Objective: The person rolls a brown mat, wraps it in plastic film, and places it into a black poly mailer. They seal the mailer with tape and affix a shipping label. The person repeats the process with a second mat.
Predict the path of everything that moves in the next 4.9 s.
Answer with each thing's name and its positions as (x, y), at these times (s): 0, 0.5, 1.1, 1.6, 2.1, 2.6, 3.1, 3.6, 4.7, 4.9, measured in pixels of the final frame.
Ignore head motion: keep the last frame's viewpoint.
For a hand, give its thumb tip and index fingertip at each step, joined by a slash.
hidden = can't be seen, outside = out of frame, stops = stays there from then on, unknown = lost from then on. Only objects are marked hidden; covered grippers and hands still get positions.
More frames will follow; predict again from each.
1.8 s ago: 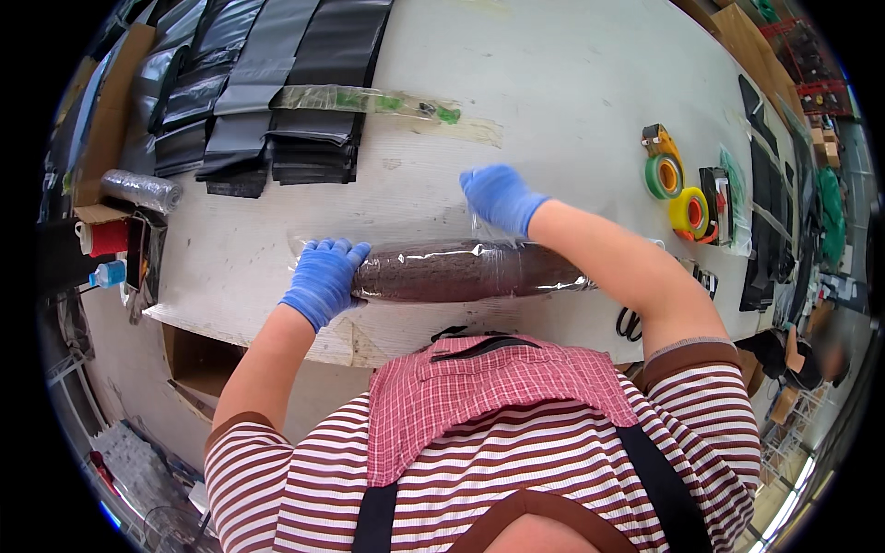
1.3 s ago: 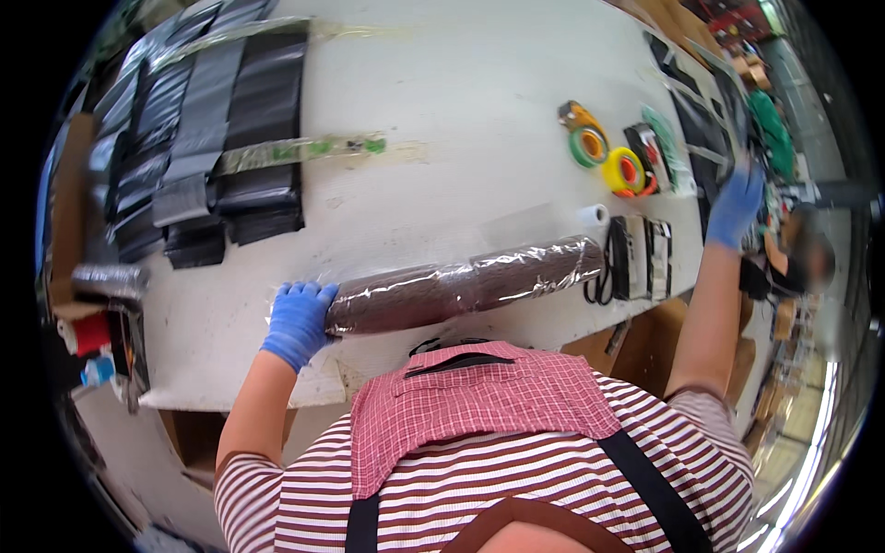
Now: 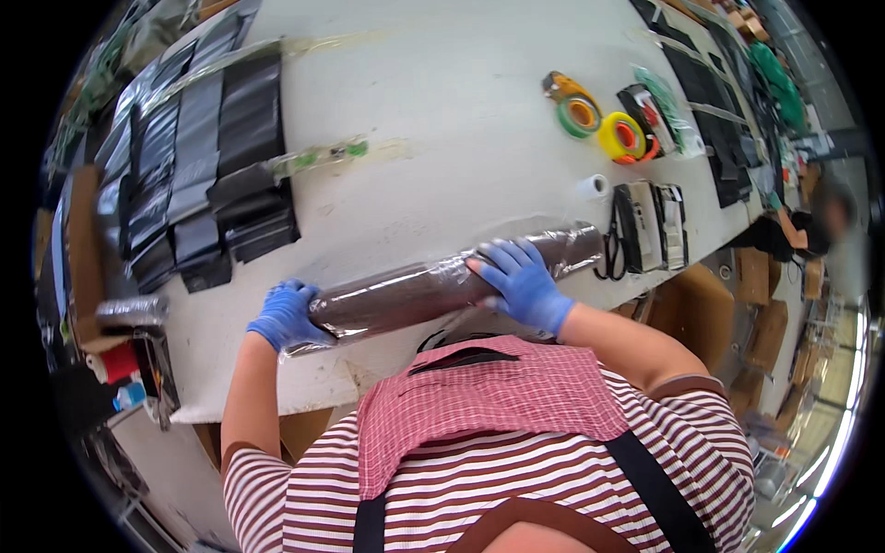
brown rolled mat in clear film: (445, 286) (423, 209) (412, 235) (439, 238) (447, 248) (437, 239) (419, 243) (418, 227) (512, 212) (505, 209)
black poly mailer: hidden hidden hidden hidden hidden hidden (146, 164) (146, 164) (134, 186) (134, 201)
left hand: (327, 334)/(314, 288) (306, 272)/(283, 213) (386, 273)/(387, 224) (535, 269)/(554, 220) (560, 270)/(569, 242) (527, 273)/(534, 221) (575, 270)/(587, 242) (213, 246)/(205, 232) (144, 273)/(147, 272) (144, 286)/(148, 288)
right hand: (481, 299)/(476, 261) (440, 231)/(416, 186) (512, 250)/(506, 213) (598, 245)/(585, 237) (586, 256)/(572, 254) (578, 265)/(564, 259) (599, 235)/(591, 229) (476, 265)/(470, 213) (513, 285)/(537, 251) (509, 278)/(533, 247)

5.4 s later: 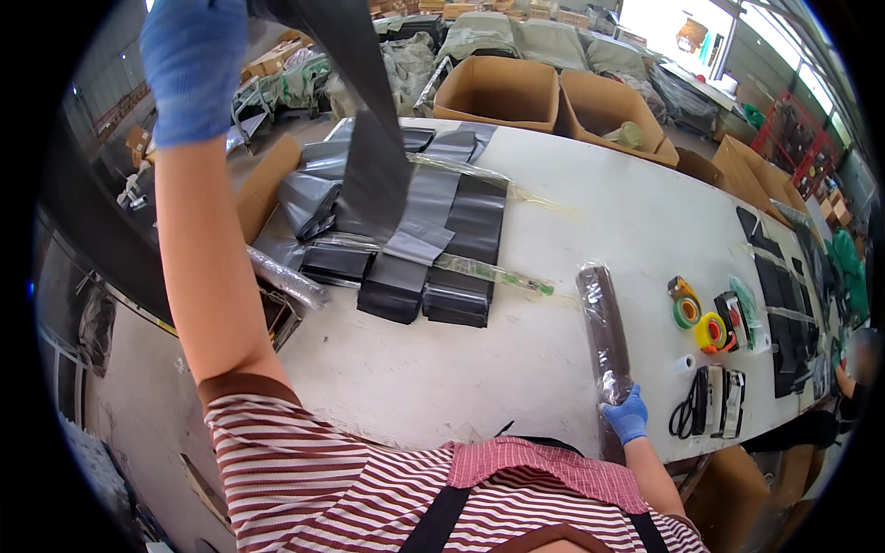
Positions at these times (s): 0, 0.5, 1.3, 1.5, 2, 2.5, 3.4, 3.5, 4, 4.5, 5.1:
brown rolled mat in clear film: (610, 359) (644, 380) (612, 393) (616, 394) (583, 431) (598, 441) (560, 385) (559, 378) hidden hidden hidden
black poly mailer: (362, 97) (627, 239) (572, 322) (570, 320) (591, 288) (609, 295) (569, 242) (568, 241) (579, 314) (599, 316) (568, 302)
left hand: outside (492, 345)/(505, 335) (537, 403)/(545, 393) (544, 402)/(551, 386) (557, 361)/(562, 357) (577, 358)/(576, 354) (542, 316)/(543, 314) (529, 313)/(532, 311) (526, 449)/(523, 448) (532, 408)/(528, 408) (515, 387)/(512, 384)
right hand: (602, 406)/(632, 386) (638, 420)/(650, 402) (616, 436)/(640, 401) (619, 436)/(645, 400) (599, 499)/(623, 462) (616, 506)/(637, 467) (577, 361)/(596, 341) (582, 327)/(596, 319) (576, 455)/(574, 443) (591, 411)/(590, 408) (718, 404)/(716, 400)

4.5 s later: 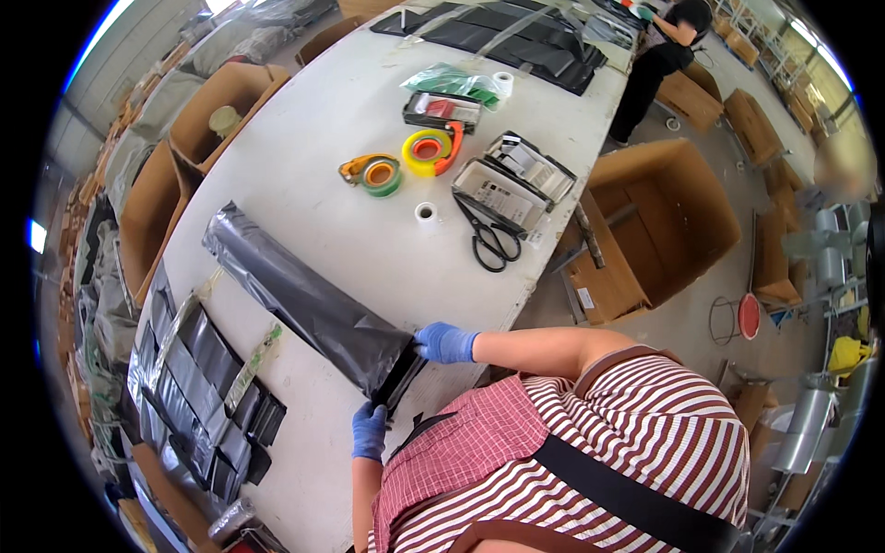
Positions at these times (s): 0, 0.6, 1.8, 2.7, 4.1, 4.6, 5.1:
black poly mailer: (311, 304) (299, 315) (307, 314) (308, 311) (307, 321) (301, 316) (289, 311)
left hand: (384, 401)/(385, 400) (364, 398)/(363, 396) (367, 399)/(366, 397) (370, 392)/(368, 391) (363, 389)/(372, 391) (351, 378)/(362, 347) (361, 393)/(356, 376)
right hand: (416, 349)/(417, 343) (514, 189)/(509, 188) (540, 169)/(532, 166) (539, 170)/(537, 169) (446, 399)/(444, 392) (489, 330)/(479, 321) (397, 330)/(392, 330)

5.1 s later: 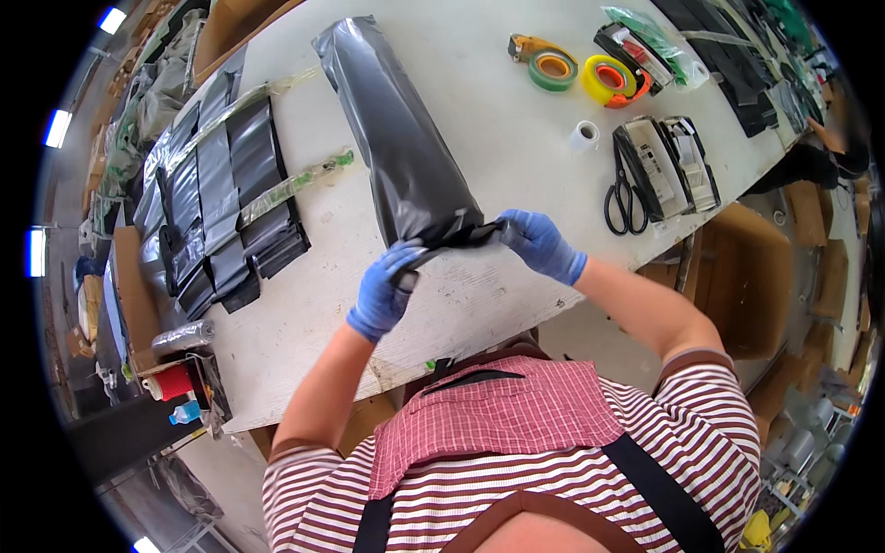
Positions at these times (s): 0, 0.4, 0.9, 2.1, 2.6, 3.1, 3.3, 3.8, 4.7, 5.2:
black poly mailer: (397, 138) (391, 147) (413, 119) (405, 152) (405, 152) (405, 152) (405, 152) (405, 152) (399, 172) (395, 151)
white shipping label: (649, 168) (649, 168) (649, 168) (570, 226) (543, 222) (576, 267) (564, 290) (488, 224) (418, 157) (393, 134)
left hand: (421, 272)/(426, 251) (410, 247)/(412, 251) (478, 211)/(434, 158) (556, 242)/(552, 240) (559, 265)/(548, 245) (546, 272)/(530, 239) (557, 285)/(554, 276) (424, 206)/(435, 201) (417, 138)/(380, 104) (432, 203)/(404, 149)
right hand: (500, 227)/(492, 223) (472, 224)/(479, 236) (606, 186)/(603, 180) (595, 250)/(591, 251) (618, 262)/(598, 268) (595, 271)/(584, 274) (576, 284)/(570, 283) (634, 262)/(635, 263) (629, 237)/(631, 241) (558, 70)/(565, 63)

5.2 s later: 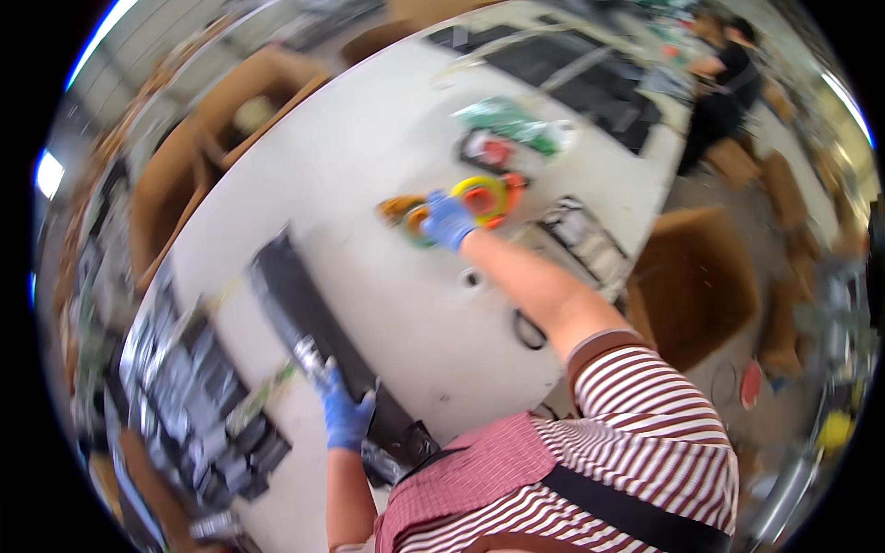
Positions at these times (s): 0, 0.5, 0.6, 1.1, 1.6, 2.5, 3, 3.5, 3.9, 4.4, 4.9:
black poly mailer: (325, 348) (327, 353) (330, 351) (330, 351) (334, 357) (283, 382) (277, 384) (274, 400) (282, 396) (311, 381) (286, 348)
white shipping label: (311, 359) (309, 375) (309, 375) (309, 375) (308, 379) (289, 388) (280, 392) (263, 403) (253, 406) (295, 392) (270, 357)
orange dispenser with green tape: (415, 218) (404, 268) (421, 323) (467, 427) (455, 402) (427, 437) (376, 464) (376, 444) (410, 368) (423, 373) (423, 373)
left hand: (369, 393)/(327, 359) (370, 396)/(358, 377) (369, 392)/(384, 380) (391, 453)/(412, 455) (417, 453)/(370, 438) (347, 478)/(306, 470) (349, 472)/(304, 467) (330, 486)/(291, 469) (343, 456)/(327, 438) (356, 430)/(359, 406) (322, 395)/(322, 371)
right hand: (426, 218)/(431, 206) (417, 269)/(417, 257) (433, 316)/(424, 290) (496, 431)/(472, 397) (475, 408)/(461, 380) (445, 447)/(429, 416) (404, 467)/(368, 448) (362, 444)/(358, 427) (398, 410)/(393, 391) (406, 461)/(390, 434) (367, 437)/(354, 409)

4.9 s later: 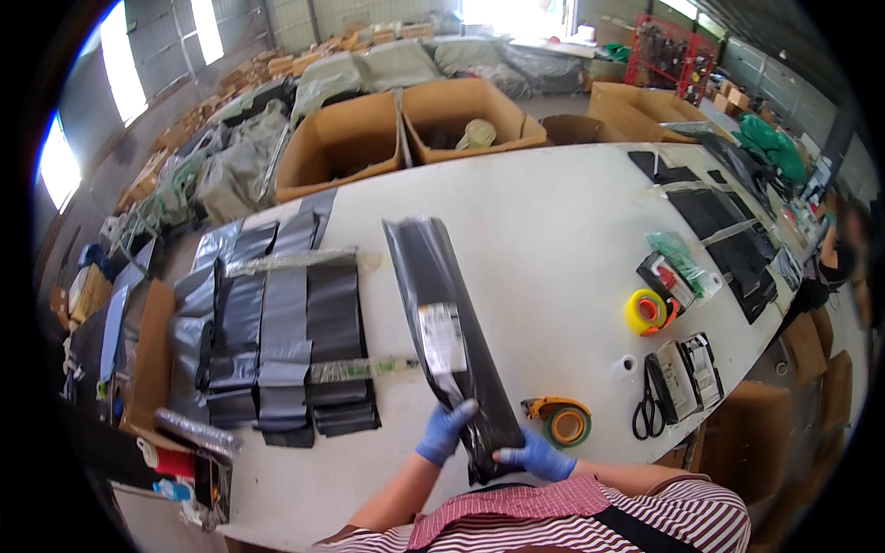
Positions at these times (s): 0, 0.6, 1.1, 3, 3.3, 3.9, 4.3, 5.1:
black poly mailer: (449, 339) (522, 122) hidden hidden hidden hidden hidden hidden
gray rolled mat in clear film: hidden hidden (716, 422) (716, 422) (691, 424) (727, 423) (783, 396) (457, 394)
left hand: (471, 394)/(470, 375) (447, 425)/(443, 404) (441, 484)/(429, 444) (644, 475)/(653, 472) (617, 481)/(614, 476) (624, 485)/(623, 478) (661, 478)/(665, 473) (272, 351)/(272, 340)
right hand: (495, 447)/(487, 420) (531, 411)/(524, 405) (632, 443)/(628, 437) (688, 457)/(689, 456) (650, 440)/(648, 444) (710, 433)/(703, 434) (752, 442)/(746, 431) (502, 458)/(517, 430)

